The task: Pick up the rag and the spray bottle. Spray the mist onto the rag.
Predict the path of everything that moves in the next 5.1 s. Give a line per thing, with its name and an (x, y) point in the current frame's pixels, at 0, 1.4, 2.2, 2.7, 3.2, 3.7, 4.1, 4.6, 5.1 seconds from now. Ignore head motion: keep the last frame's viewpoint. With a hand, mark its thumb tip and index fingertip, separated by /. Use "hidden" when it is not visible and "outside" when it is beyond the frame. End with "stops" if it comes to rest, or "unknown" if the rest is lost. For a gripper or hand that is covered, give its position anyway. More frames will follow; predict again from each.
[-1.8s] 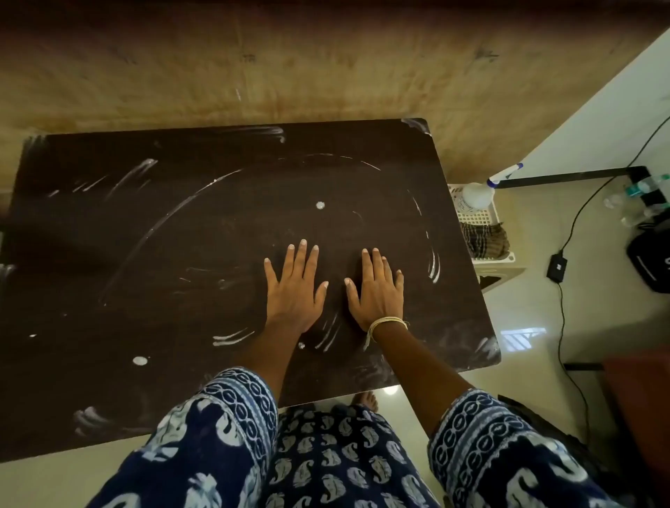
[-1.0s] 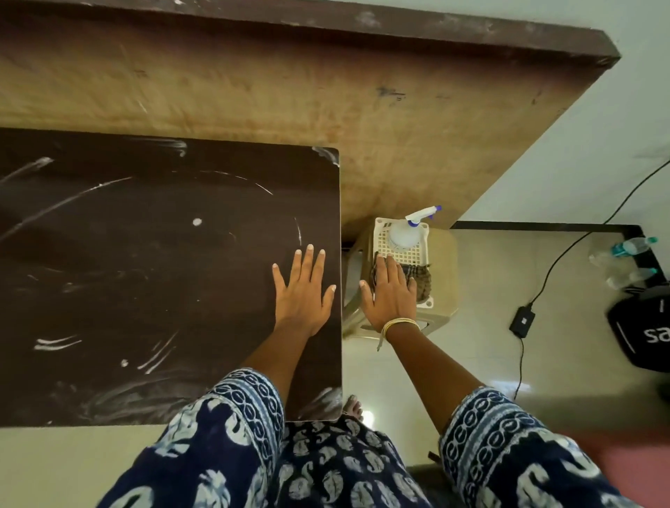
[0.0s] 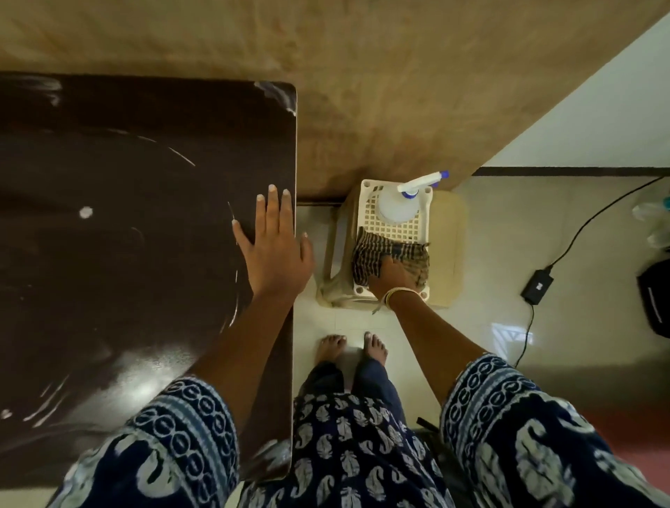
checked brown rag: (389, 256) (329, 231) (283, 226) (285, 228) (286, 223) (289, 222) (303, 260) (270, 365) (183, 411)
white spray bottle with blue trigger: (401, 201) (401, 201) (401, 201) (399, 201) (401, 265) (413, 314) (401, 384) outside outside
left hand: (302, 234)/(282, 195) (293, 188)/(324, 200) (266, 202)/(258, 213) (263, 198)/(250, 217) (265, 197)/(252, 216) (271, 196)/(261, 211) (289, 245)/(291, 246) (248, 374)/(262, 355) (98, 426)/(148, 406)
right hand: (375, 280)/(383, 267) (347, 242)/(326, 218) (397, 229)/(393, 232) (394, 193)/(410, 192) (409, 219)/(405, 227) (412, 251)/(404, 253) (392, 306)/(386, 302) (361, 449)/(366, 409) outside

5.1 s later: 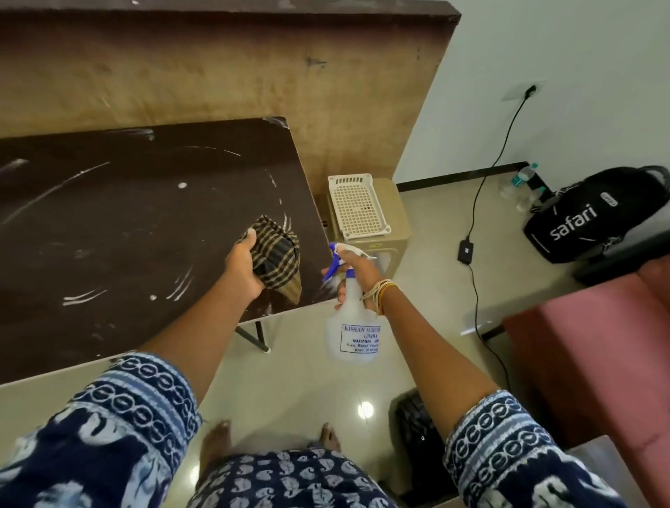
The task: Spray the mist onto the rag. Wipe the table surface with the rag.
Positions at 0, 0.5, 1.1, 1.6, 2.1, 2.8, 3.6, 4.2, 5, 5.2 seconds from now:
checked brown rag: (275, 257) (110, 258) (29, 237) (18, 213) (22, 198) (53, 187) (56, 181) (79, 184) (93, 195) (99, 199)
white spray bottle with blue trigger: (354, 317) (190, 322) (123, 277) (109, 262) (114, 252) (146, 241) (158, 235) (194, 201) (216, 187) (221, 192)
left hand: (249, 230)/(263, 239) (97, 230)/(119, 236) (17, 214)/(41, 217) outside/(28, 189) (2, 174)/(35, 179) (34, 150)/(60, 174) (32, 140)/(56, 152) (57, 146)/(81, 159) (67, 158)/(92, 175) (75, 163)/(100, 179)
right hand: (331, 249)/(323, 269) (165, 247)/(151, 269) (63, 198)/(61, 236) (33, 185)/(43, 223) (49, 167)/(55, 204) (67, 157)/(75, 195) (84, 146)/(87, 188) (150, 136)/(152, 139) (177, 169)/(205, 176) (138, 180)/(147, 191)

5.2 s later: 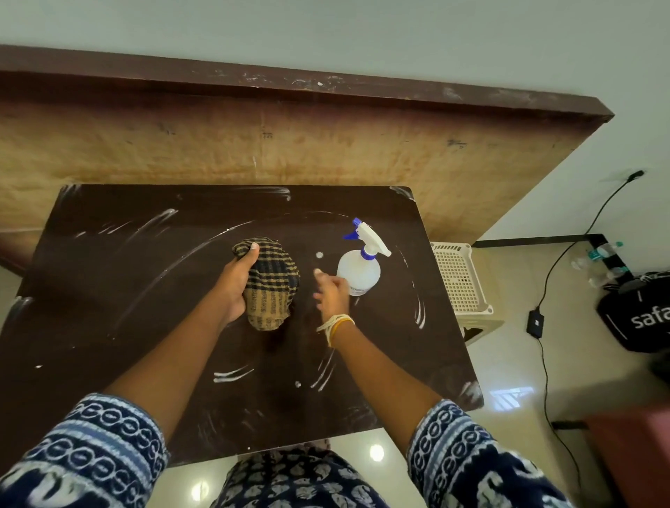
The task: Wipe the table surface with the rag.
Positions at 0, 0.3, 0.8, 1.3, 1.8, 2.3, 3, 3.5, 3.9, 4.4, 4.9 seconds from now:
checked brown rag: (271, 283) (268, 302) (191, 278) (119, 207) (113, 230) (141, 187) (146, 190) (93, 216) (70, 264) (128, 213) (14, 445)
left hand: (261, 248)/(271, 259) (267, 274)/(273, 279) (173, 267)/(165, 263) (48, 252)/(58, 245) (50, 238)/(47, 240) (38, 239)/(42, 249) (10, 260)/(37, 265) (0, 315)/(31, 335) outside/(18, 335) outside/(32, 339) outside/(24, 365)
right hand: (314, 270)/(314, 277) (261, 276)/(258, 286) (179, 266)/(180, 262) (91, 232)/(122, 224) (97, 253)/(114, 228) (127, 203)/(140, 184) (123, 214)/(132, 192) (101, 236)/(97, 215) (75, 289)/(66, 265) (135, 235)/(134, 214) (56, 451)/(15, 452)

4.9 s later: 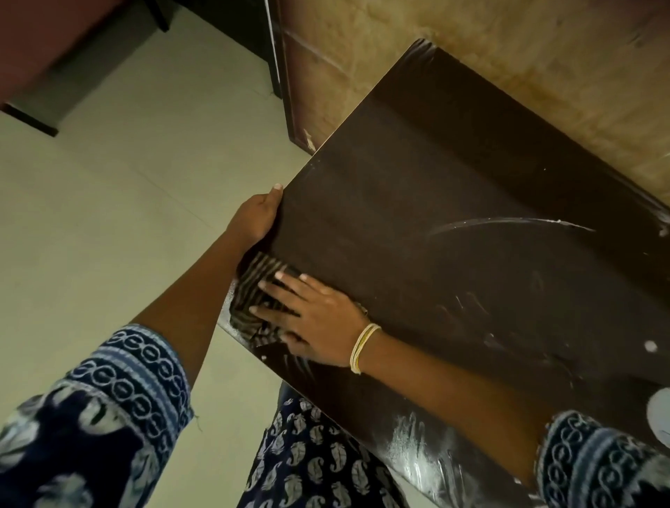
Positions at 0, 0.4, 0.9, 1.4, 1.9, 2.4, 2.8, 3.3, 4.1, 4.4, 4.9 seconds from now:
checked brown rag: (262, 300) (453, 130) (274, 324) (477, 179) (343, 268) (576, 145) (474, 113) (500, 125) (285, 243) (298, 225) (388, 233)
left hand: (278, 181)/(286, 213) (280, 181)/(286, 208) (279, 181)/(277, 206) (280, 182)/(277, 207) (282, 184)/(274, 191) (389, 199)/(385, 175) (391, 203)/(391, 176) (386, 204)/(388, 181) (217, 303)/(222, 281) (215, 322)/(222, 297) (266, 340)/(266, 310)
right hand: (286, 335)/(259, 306) (437, 154)/(454, 128) (304, 348)/(279, 316) (448, 198)/(472, 172) (374, 282)/(350, 252) (542, 153)/(576, 142) (475, 147)/(474, 117) (463, 151)/(487, 124) (309, 261)/(292, 229) (299, 262)/(292, 224) (413, 264)/(405, 231)

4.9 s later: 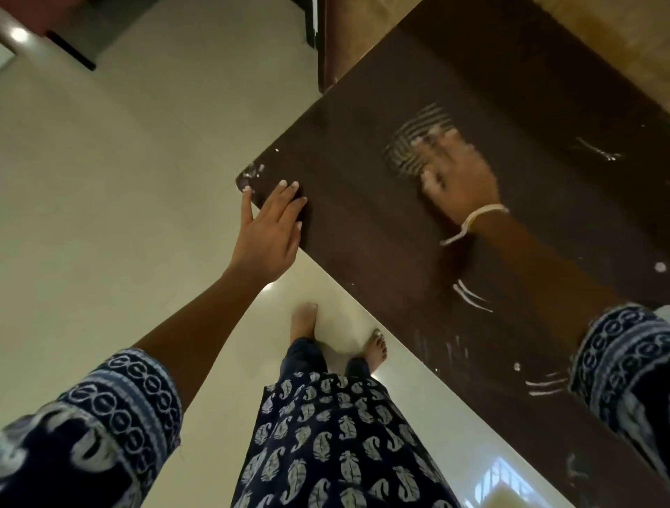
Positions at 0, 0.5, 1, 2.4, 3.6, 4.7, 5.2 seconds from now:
checked brown rag: (420, 142) (346, 268) (564, 113) (547, 148) (466, 149) (395, 269) (496, 211)
left hand: (301, 222)/(301, 201) (324, 206)/(329, 181) (433, 172)/(435, 152) (467, 175)/(476, 149) (353, 209)/(358, 189) stops
right hand: (441, 173)/(436, 142) (369, 303)/(342, 273) (572, 151)/(576, 120) (563, 181)/(568, 148) (434, 189)/(451, 158) (417, 299)/(397, 270) (460, 253)/(478, 221)

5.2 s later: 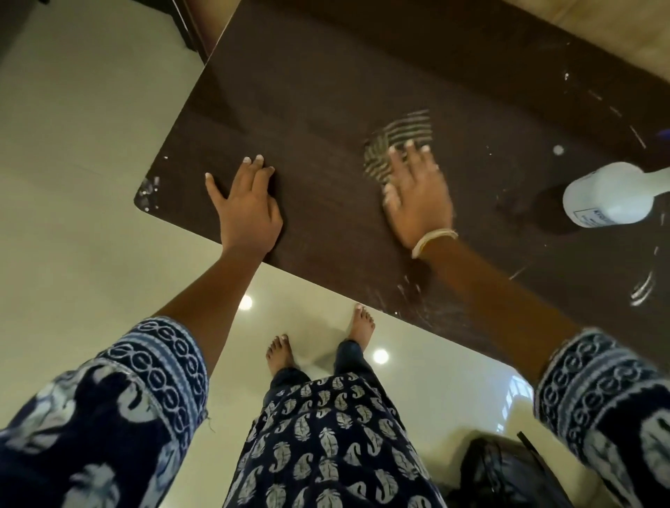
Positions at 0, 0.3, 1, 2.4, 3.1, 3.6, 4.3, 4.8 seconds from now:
checked brown rag: (399, 147) (346, 241) (388, 274) (503, 33) (518, 10) outside (321, 137) (333, 231)
left hand: (269, 193)/(268, 171) (268, 196)/(267, 170) (387, 176)/(390, 156) (451, 120)/(452, 102) (451, 121)/(452, 103) (387, 127)/(390, 111) (243, 209)/(249, 190) (278, 275)/(283, 248)
right hand: (382, 198)/(388, 162) (370, 267)/(352, 238) (416, 297)/(397, 269) (480, 67)/(489, 39) (492, 34)/(516, 8) (443, 36)/(447, 1) (335, 178)/(322, 145) (357, 274)/(348, 237)

